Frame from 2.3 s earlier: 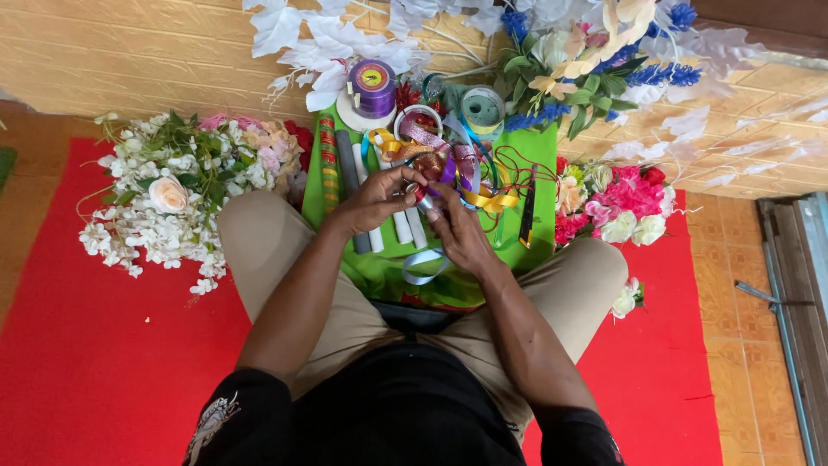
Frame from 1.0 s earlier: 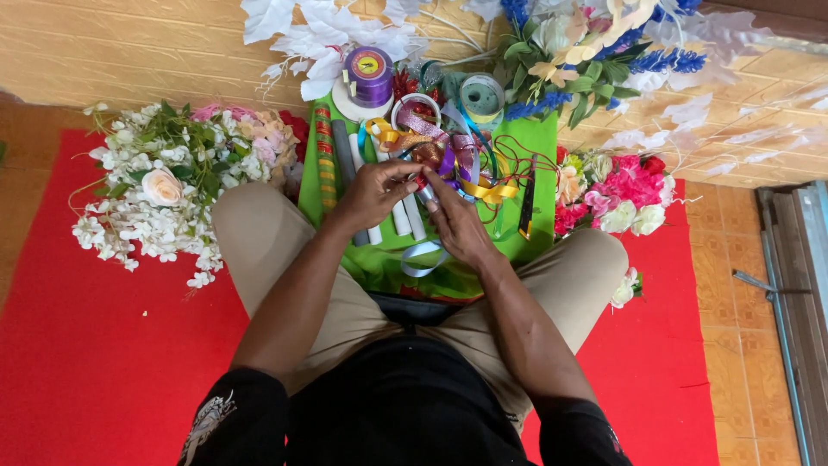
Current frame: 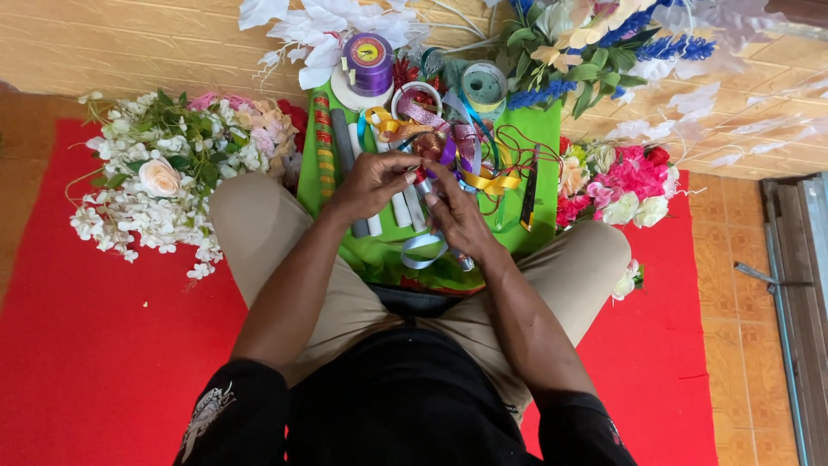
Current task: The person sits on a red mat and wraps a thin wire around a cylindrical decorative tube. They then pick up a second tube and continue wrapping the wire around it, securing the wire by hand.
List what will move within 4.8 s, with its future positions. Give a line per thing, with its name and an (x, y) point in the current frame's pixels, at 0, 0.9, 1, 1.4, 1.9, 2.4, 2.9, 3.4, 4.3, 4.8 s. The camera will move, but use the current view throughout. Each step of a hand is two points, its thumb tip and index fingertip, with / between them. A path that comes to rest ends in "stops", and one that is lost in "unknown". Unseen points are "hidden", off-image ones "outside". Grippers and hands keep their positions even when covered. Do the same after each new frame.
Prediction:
right hand: (433, 197)/(426, 165) (436, 196)/(434, 154) (436, 197)/(434, 155) (424, 211)/(424, 177) (425, 205)/(419, 182) stops

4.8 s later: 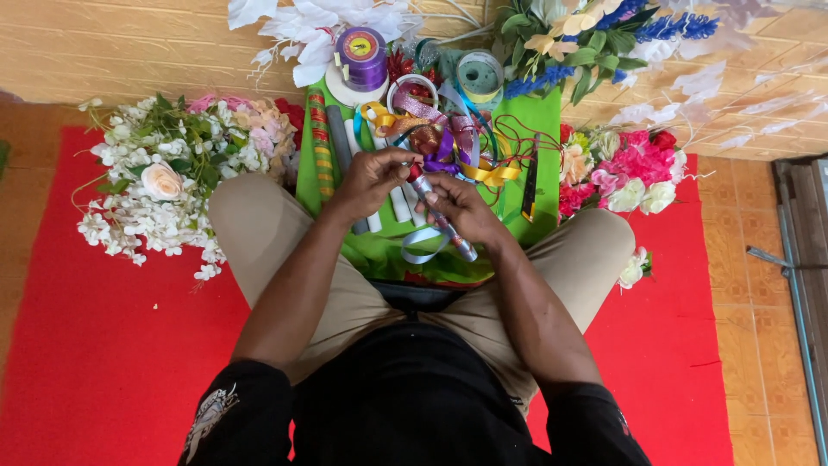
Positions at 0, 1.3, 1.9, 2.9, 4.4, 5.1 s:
silver tube with red spiral and red end: (441, 214) (422, 178) (428, 173) (385, 140) (303, 131) (326, 161)
green tube with yellow and red stripes: (321, 149) (321, 149) (321, 149) (321, 149) (386, 149) (430, 124)
left hand: (413, 165)/(421, 149) (379, 136)/(383, 116) (432, 176)/(435, 172) (390, 153)/(394, 122) (314, 148)/(310, 127) (333, 171)/(324, 150)
right hand: (430, 196)/(415, 180) (429, 201)/(422, 179) (428, 197)/(439, 149) (453, 169)/(448, 149) (423, 196)/(407, 178) (443, 198)/(436, 177)

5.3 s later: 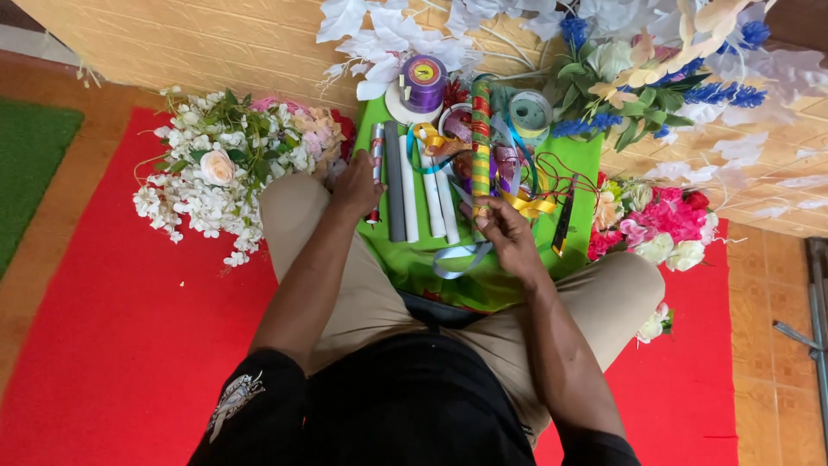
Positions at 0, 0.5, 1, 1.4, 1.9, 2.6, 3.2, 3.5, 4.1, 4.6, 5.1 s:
green tube with yellow and red stripes: (480, 150) (481, 147) (465, 148) (452, 156) (425, 142) (408, 137) (407, 140) (403, 134) (396, 127) (399, 132) (402, 133)
thin dark red wire: (560, 179) (560, 179) (560, 179) (560, 179) (560, 179) (564, 176) (564, 176) (566, 180) (561, 178) (561, 179) (584, 158)
left hand: (384, 185)/(372, 168) (383, 165)/(378, 152) (458, 206)/(465, 186) (456, 208)/(453, 184) (439, 189)/(433, 171) (423, 176)/(415, 160) (422, 179)/(419, 162) (420, 177)/(417, 162) (417, 175)/(412, 163) (419, 178)/(415, 164) (421, 179)/(421, 166)
right hand: (478, 220)/(476, 200) (476, 221)/(473, 200) (465, 227)/(480, 186) (467, 222)/(480, 183) (478, 211)/(477, 184) (566, 188)/(560, 176) (565, 188)/(560, 176) (615, 191)/(608, 180) (593, 188)/(586, 183) (549, 193)/(549, 187) (667, 138)/(672, 117)

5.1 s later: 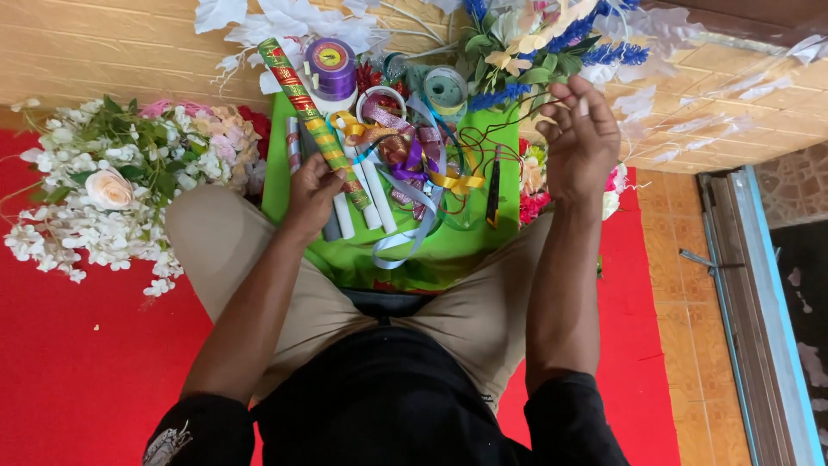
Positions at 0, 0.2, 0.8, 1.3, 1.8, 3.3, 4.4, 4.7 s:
green tube with yellow and red stripes: (316, 124) (317, 124) (320, 124) (339, 142) (377, 144) (387, 47) (339, 42) (343, 52)
thin dark red wire: (502, 129) (506, 140) (485, 142) (483, 151) stops
left hand: (346, 171)/(343, 157) (346, 172)/(344, 157) (347, 171)/(342, 155) (359, 177)/(353, 158) (388, 188)/(390, 169) (405, 113)/(408, 89) (350, 83)/(351, 62) (367, 111)/(364, 94)
right hand: (572, 102)/(573, 81) (594, 111)/(592, 90) (515, 127)/(504, 114) (487, 160)/(482, 147) (458, 167)/(454, 155) (475, 159)/(471, 164) (541, 145)/(536, 146) (536, 147)/(535, 145)

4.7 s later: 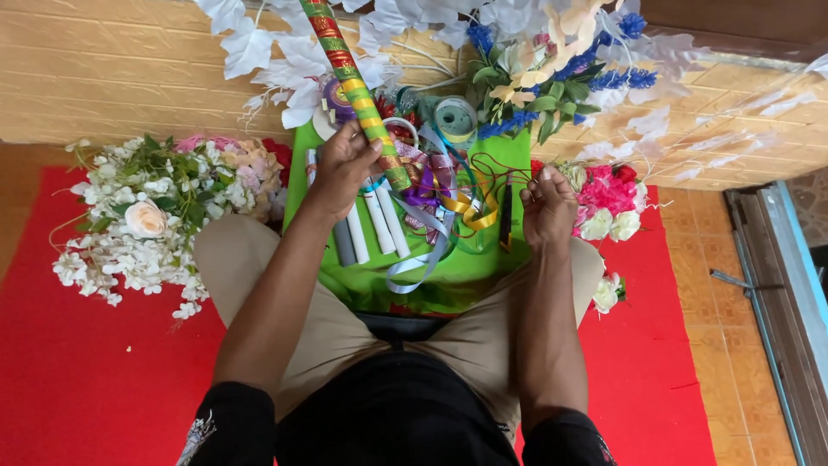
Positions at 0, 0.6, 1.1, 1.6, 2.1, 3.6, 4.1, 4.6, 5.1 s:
green tube with yellow and red stripes: (357, 91) (378, 136) (399, 144) (402, 140) (371, 149) (394, 163) (389, 166) (394, 165) (397, 165)
left hand: (380, 144)/(377, 127) (398, 169)/(393, 159) (414, 199)/(407, 170) (412, 188)/(409, 168) (385, 192)/(383, 174) (410, 208)/(402, 187) (403, 201)/(396, 184) (407, 205)/(400, 187) (410, 208)/(403, 185)
right hand: (546, 171)/(546, 169) (551, 170)/(546, 169) (540, 171)/(533, 171) (493, 183)/(492, 178) (447, 206)/(447, 193) (427, 219)/(424, 208) (423, 222)/(415, 215) (422, 223)/(416, 219) (421, 227)/(415, 224)

